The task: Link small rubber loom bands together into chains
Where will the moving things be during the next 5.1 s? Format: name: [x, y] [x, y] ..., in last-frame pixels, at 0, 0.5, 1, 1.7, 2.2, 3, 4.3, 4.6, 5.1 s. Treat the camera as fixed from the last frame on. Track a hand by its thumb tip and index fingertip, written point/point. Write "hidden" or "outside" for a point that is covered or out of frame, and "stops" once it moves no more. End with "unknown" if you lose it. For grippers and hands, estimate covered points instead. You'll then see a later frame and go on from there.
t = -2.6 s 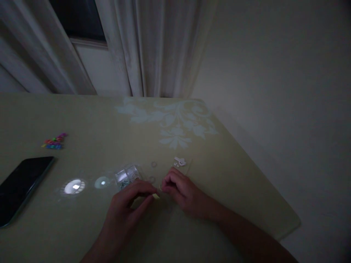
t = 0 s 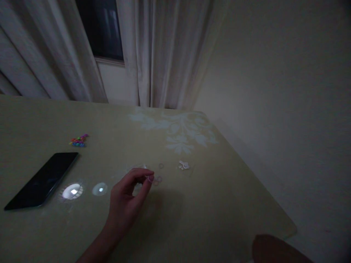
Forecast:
purple loom band: [161, 166] [161, 166] [161, 166] [161, 164] [161, 164] [160, 178] [149, 172] [147, 171] [157, 181]
pink loom band: [157, 203] [157, 203] [157, 203] [157, 203] [157, 203] hidden hidden hidden [164, 185]
left hand: [151, 178]/[152, 175] [140, 169]/[144, 170] [147, 171]/[146, 168] [153, 176]/[153, 174] [154, 176]/[151, 177] [157, 182]/[161, 177] [148, 175]/[146, 172] [148, 173]/[145, 172] [154, 183]/[156, 183]

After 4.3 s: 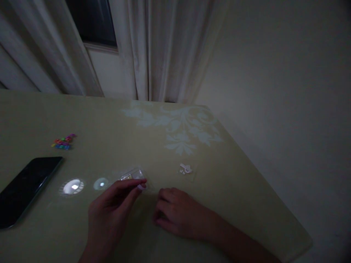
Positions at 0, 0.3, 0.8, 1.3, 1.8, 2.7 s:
clear plastic compartment box: [133, 175] [133, 175] [133, 175] [133, 175] [133, 175] [135, 182]
purple loom band: [143, 186] [141, 184] [152, 198] [158, 202] [156, 200] hidden
left hand: [143, 186]/[141, 182] [142, 184]/[140, 181] [149, 196]/[153, 196] [157, 201]/[160, 199] [154, 201]/[157, 198] [128, 180]/[135, 165]
right hand: [155, 224]/[157, 218] [152, 222]/[156, 219] [164, 202]/[167, 201] [161, 203]/[164, 203] [158, 205]/[162, 201] [178, 176]/[182, 159]

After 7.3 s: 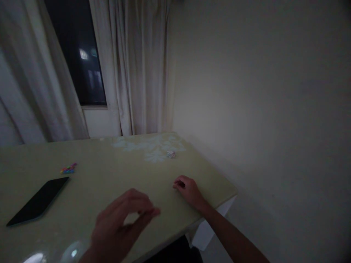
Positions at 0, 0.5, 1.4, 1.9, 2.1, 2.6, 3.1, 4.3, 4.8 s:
clear plastic compartment box: [171, 155] [163, 166] [145, 190] [145, 193] [145, 191] [136, 178] [140, 181] [118, 180] [118, 180]
clear lid with white sticker: [171, 153] [163, 163] [144, 187] [145, 189] [146, 185] [165, 169] stops
bunch of pastel loom bands: hidden hidden [145, 191] [145, 193] [145, 192] [136, 179] [140, 182] [140, 185] [138, 181]
left hand: [151, 198]/[148, 197] [135, 171]/[134, 176] [142, 188]/[142, 181] [143, 191]/[143, 182] [144, 194]/[145, 179] [138, 182]/[138, 170] [138, 181]/[140, 172] [143, 186]/[142, 182] [142, 182]/[141, 176]
right hand: [174, 184]/[174, 185] [165, 154]/[167, 149] [147, 201]/[143, 179] [149, 203]/[147, 180] [149, 201]/[148, 178] [163, 174]/[169, 162] [143, 191]/[143, 176] [139, 188]/[140, 184] [142, 179]/[137, 175]

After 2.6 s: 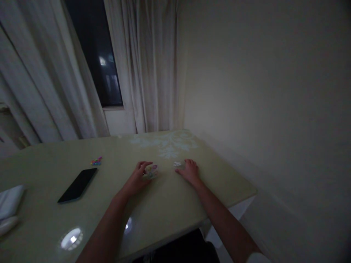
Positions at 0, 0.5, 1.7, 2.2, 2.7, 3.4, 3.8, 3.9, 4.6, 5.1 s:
clear plastic compartment box: [151, 171] [155, 174] [137, 172] stops
bunch of pastel loom bands: [151, 172] [155, 176] [155, 178] [154, 175] [154, 180] [155, 174] [155, 175] stops
left hand: [153, 175]/[152, 164] [154, 174]/[155, 166] [158, 179]/[156, 176] [156, 175]/[156, 170] [155, 181]/[155, 175] [155, 173]/[155, 168] [154, 174]/[154, 171] [154, 174]/[154, 171] [152, 175]/[151, 172] [153, 177]/[152, 174]
right hand: [176, 170]/[182, 159] [158, 184]/[157, 170] [155, 181]/[155, 177] [157, 172]/[152, 169] [156, 184]/[155, 177] [160, 172]/[154, 168] [152, 177]/[151, 174] [142, 199]/[144, 196] outside outside

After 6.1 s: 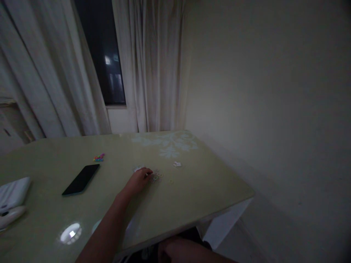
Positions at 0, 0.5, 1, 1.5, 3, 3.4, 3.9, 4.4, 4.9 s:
bunch of pastel loom bands: [156, 176] [156, 176] [156, 176] [156, 177] [158, 167] [157, 168] [159, 165] [159, 166] [156, 163]
left hand: [154, 176]/[152, 174] [154, 176]/[153, 174] [154, 175]/[154, 173] [148, 186]/[157, 179] [152, 179]/[155, 178] [152, 176]/[155, 176] [150, 178]/[156, 176] [156, 183]/[158, 176] [153, 177]/[158, 175]
right hand: outside outside outside [161, 177]/[156, 176] [161, 174]/[157, 169] [158, 180]/[155, 177] [161, 173]/[157, 173] [160, 182]/[157, 171] [159, 178]/[156, 177]

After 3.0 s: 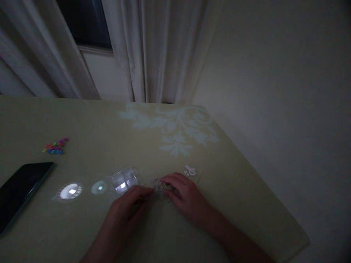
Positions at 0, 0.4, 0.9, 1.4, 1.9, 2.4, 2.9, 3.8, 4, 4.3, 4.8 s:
clear plastic compartment box: [126, 180] [126, 180] [126, 180] [126, 180] [126, 180] [126, 181] [137, 180] stops
yellow loom band: hidden hidden hidden hidden hidden hidden [146, 201] [151, 197] [152, 196] [151, 201] [154, 195]
left hand: [147, 200]/[153, 196] [147, 197]/[153, 195] [144, 198]/[155, 193] [155, 201]/[158, 187] [150, 193]/[157, 188] [132, 189]/[136, 179] [137, 187]/[135, 169] [146, 204]/[155, 203] [142, 201]/[150, 199] [148, 199]/[151, 197] [145, 197]/[147, 195]
right hand: [163, 192]/[157, 181] [157, 194]/[153, 188] [163, 186]/[157, 187] [162, 202]/[156, 181] [159, 191]/[155, 188] [166, 183]/[165, 184] [169, 188]/[167, 183] [172, 186]/[171, 186] [169, 189]/[167, 188] [154, 207]/[154, 201] [161, 197]/[161, 195]

